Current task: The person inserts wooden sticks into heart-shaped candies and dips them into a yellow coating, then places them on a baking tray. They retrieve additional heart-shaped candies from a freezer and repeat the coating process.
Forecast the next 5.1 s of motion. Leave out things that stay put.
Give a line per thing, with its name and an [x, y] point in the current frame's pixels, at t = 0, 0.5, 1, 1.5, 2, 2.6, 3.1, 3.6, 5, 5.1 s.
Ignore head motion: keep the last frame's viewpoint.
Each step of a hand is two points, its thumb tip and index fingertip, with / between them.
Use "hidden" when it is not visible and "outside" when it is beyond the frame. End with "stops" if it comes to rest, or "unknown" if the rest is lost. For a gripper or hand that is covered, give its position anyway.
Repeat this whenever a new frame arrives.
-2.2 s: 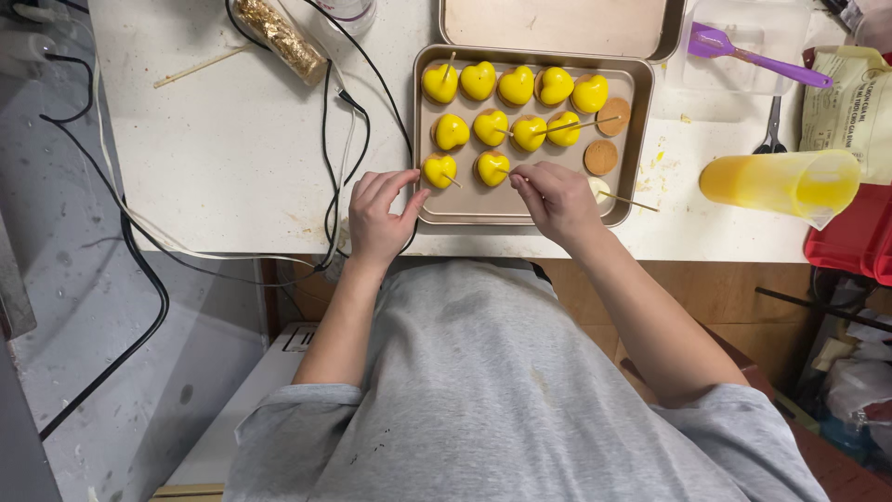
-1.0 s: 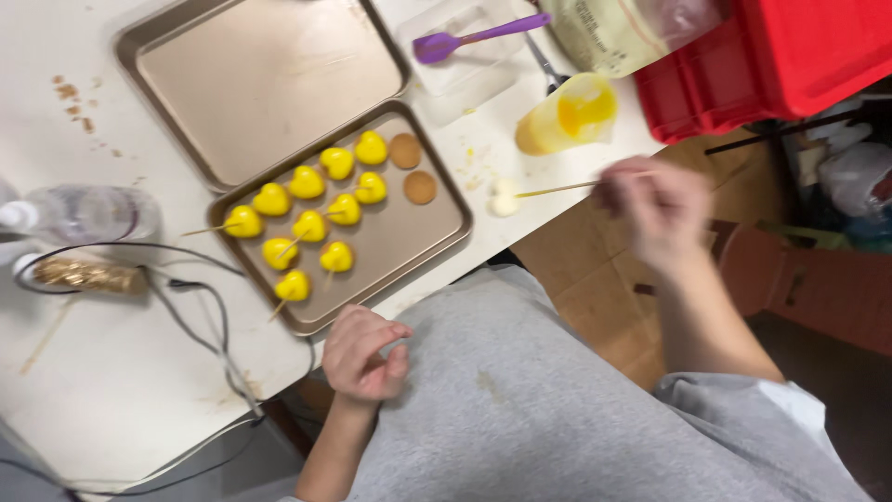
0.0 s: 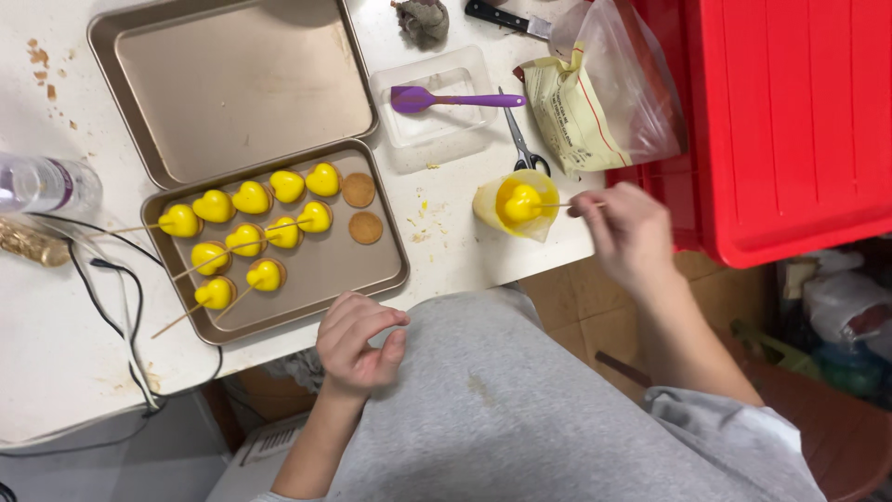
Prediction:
heart-shaped candy on a wooden stick: [521, 204] [539, 206] [527, 219] [522, 211] [523, 218] [538, 220] [548, 221] [557, 228] [587, 230] [597, 230]
left hand: [402, 324]/[396, 316] [388, 332]/[384, 328] [430, 333]/[426, 332] [450, 336]/[442, 334] [438, 354]/[434, 331] [444, 346]/[439, 326] [444, 347]/[439, 328] [448, 344]/[441, 325] stops
right hand: [579, 201]/[577, 206] [621, 196]/[609, 208] [595, 203]/[588, 215] [557, 192]/[558, 198] [555, 199]/[556, 201] [614, 179]/[609, 191] [620, 186]/[617, 198] [605, 200]/[614, 213] [619, 207]/[637, 210] [628, 202]/[649, 211]

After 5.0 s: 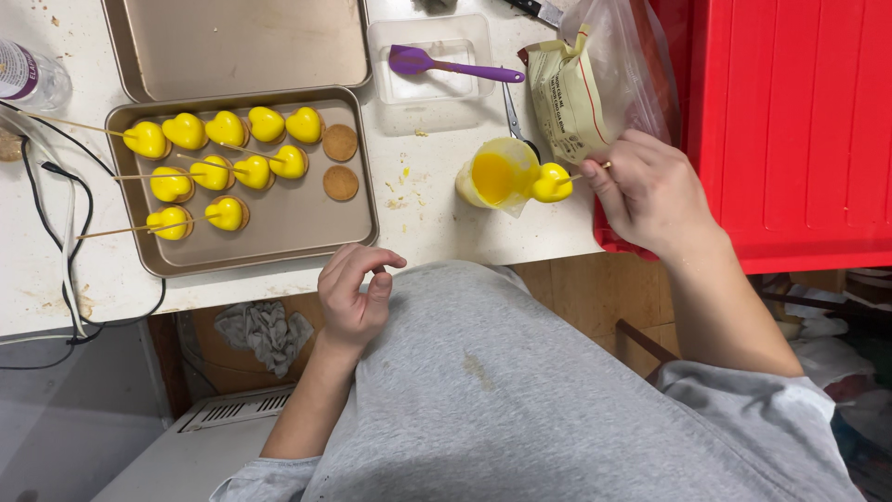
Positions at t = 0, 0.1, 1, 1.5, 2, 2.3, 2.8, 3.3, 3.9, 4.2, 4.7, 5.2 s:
heart-shaped candy on a wooden stick: [551, 183] [560, 185] [529, 171] [553, 177] [557, 169] [494, 176] [499, 178] [519, 160] [499, 187] [498, 176] [526, 166] [505, 170]
right hand: [585, 166]/[603, 171] [595, 163]/[615, 175] [583, 151]/[593, 161] [593, 166]/[607, 170] [664, 148]/[660, 165] [522, 176]/[526, 174] [540, 169]/[542, 166] [597, 125]/[593, 140] [509, 188]/[505, 180] [546, 157]/[545, 161] [621, 116]/[607, 134] [578, 133]/[568, 145]

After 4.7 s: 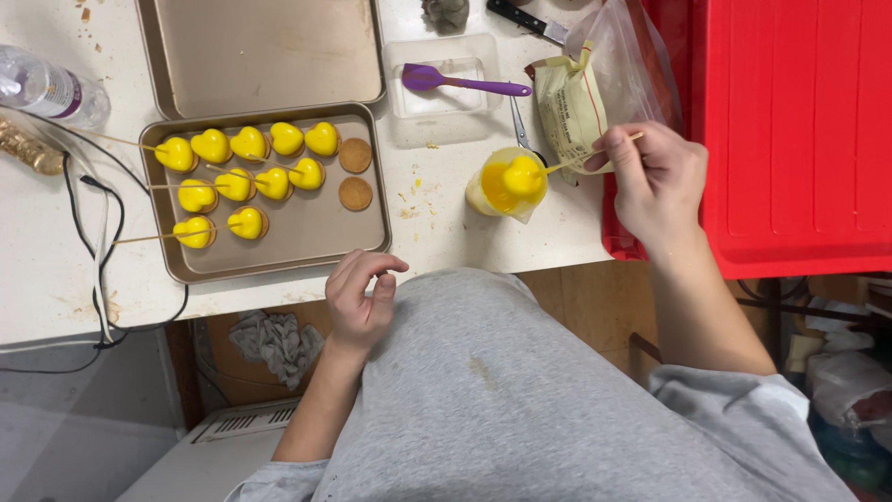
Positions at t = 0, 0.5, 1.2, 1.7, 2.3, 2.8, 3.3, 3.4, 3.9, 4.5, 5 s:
heart-shaped candy on a wooden stick: [524, 176] [505, 181] [499, 191] [527, 172] [520, 180] [517, 179] [522, 183] [527, 183] [543, 190] [572, 184] [533, 179]
left hand: [394, 269]/[395, 265] [395, 269]/[396, 267] [391, 270]/[394, 269] [393, 275]/[395, 271] [396, 275]/[397, 271] [404, 246]/[398, 249] [406, 252]/[405, 253] stops
right hand: [614, 128]/[602, 145] [574, 145]/[565, 157] [511, 183]/[514, 182] [603, 141]/[597, 152] [589, 146]/[588, 158] [580, 137]/[578, 151] [564, 160]/[575, 164] [563, 162]/[573, 166] [571, 176]/[586, 173] [635, 157]/[649, 172] [590, 163]/[598, 168]

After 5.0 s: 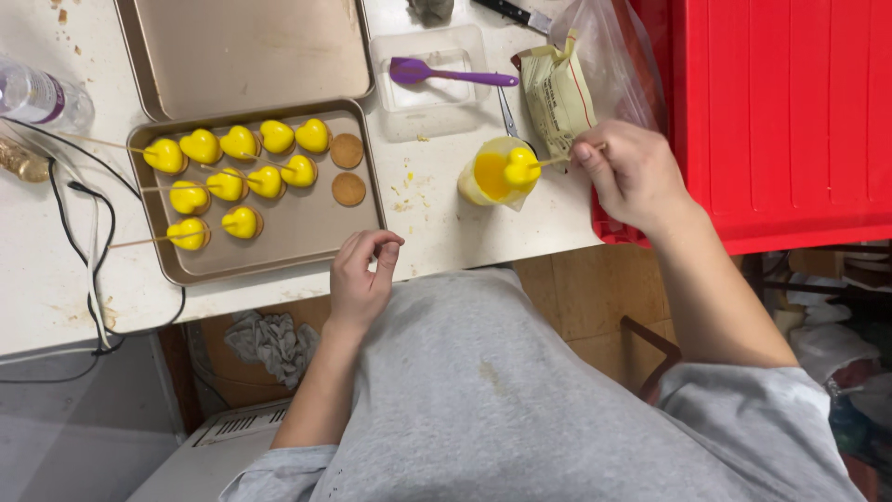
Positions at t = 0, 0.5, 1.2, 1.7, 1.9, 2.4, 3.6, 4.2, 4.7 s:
heart-shaped candy on a wooden stick: [521, 167] [529, 174] [558, 179] [522, 182] [517, 186] [520, 183] [553, 174] [530, 168] [534, 174]
right hand: [577, 148]/[586, 153] [569, 166]/[579, 165] [595, 168]/[606, 164] [590, 157]/[596, 169] [569, 165]/[576, 169] [560, 177]/[571, 173] [683, 133]/[667, 153] [604, 130]/[606, 151] [620, 122]/[612, 147]

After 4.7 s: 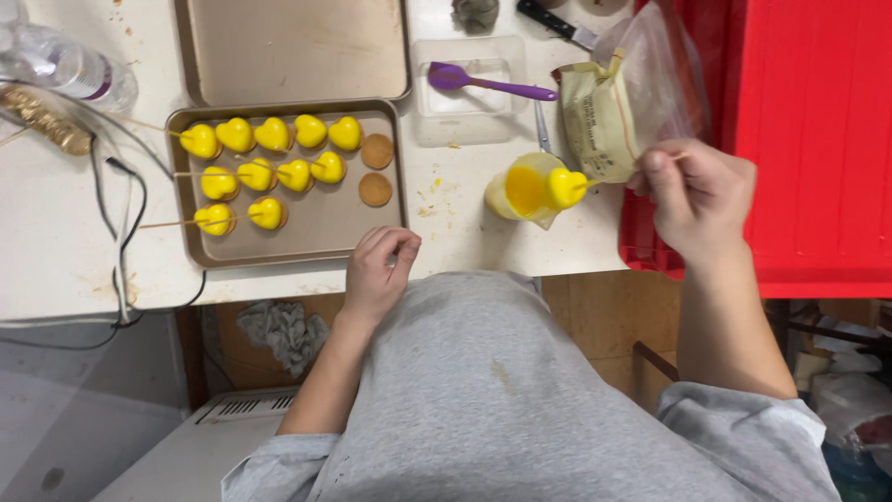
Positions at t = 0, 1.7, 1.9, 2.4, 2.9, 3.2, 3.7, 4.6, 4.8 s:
heart-shaped candy on a wooden stick: [566, 187] [559, 192] [562, 191] [594, 181] [559, 187] [566, 189] [591, 190] [571, 183] [545, 188]
left hand: [419, 240]/[415, 243] [427, 240]/[422, 240] [425, 240]/[420, 240] [423, 240]/[418, 240] [424, 240]/[418, 240] [423, 240]/[418, 240] [424, 239]/[419, 240] [410, 241]/[402, 228] [387, 236]/[376, 222]
right hand: [661, 144]/[650, 168] [598, 192]/[607, 184] [601, 193]/[609, 184] [646, 171]/[658, 170] [621, 170]/[627, 177] [620, 176]/[628, 177] [632, 183]/[643, 183] [687, 173]/[675, 186] [668, 174]/[657, 185]

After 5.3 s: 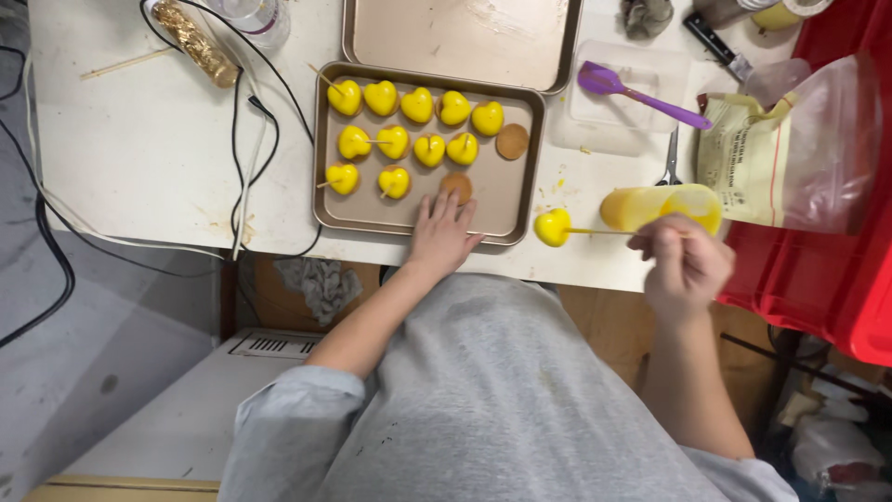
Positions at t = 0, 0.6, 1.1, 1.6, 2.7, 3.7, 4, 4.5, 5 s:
heart-shaped candy on a wooden stick: [553, 227] [443, 194] [434, 192] [432, 193] [432, 193] [435, 191] [435, 191] [452, 181] [452, 181]
round brown biscuit: [456, 188] [423, 189] hidden hidden hidden hidden hidden hidden hidden
left hand: [481, 237]/[471, 200] [444, 256]/[435, 230] [456, 258]/[447, 232] [458, 258]/[448, 233] [451, 250]/[443, 226] [446, 246]/[436, 221] [444, 242]/[436, 219] [418, 243]/[417, 231] [407, 359]/[412, 356]
right hand: [666, 223]/[647, 234] [484, 195]/[482, 200] [455, 196]/[456, 195] [452, 198]/[451, 196] [443, 201]/[448, 194] [444, 199]/[448, 194] [441, 201]/[447, 196] [500, 222]/[503, 207] [497, 321]/[493, 309]

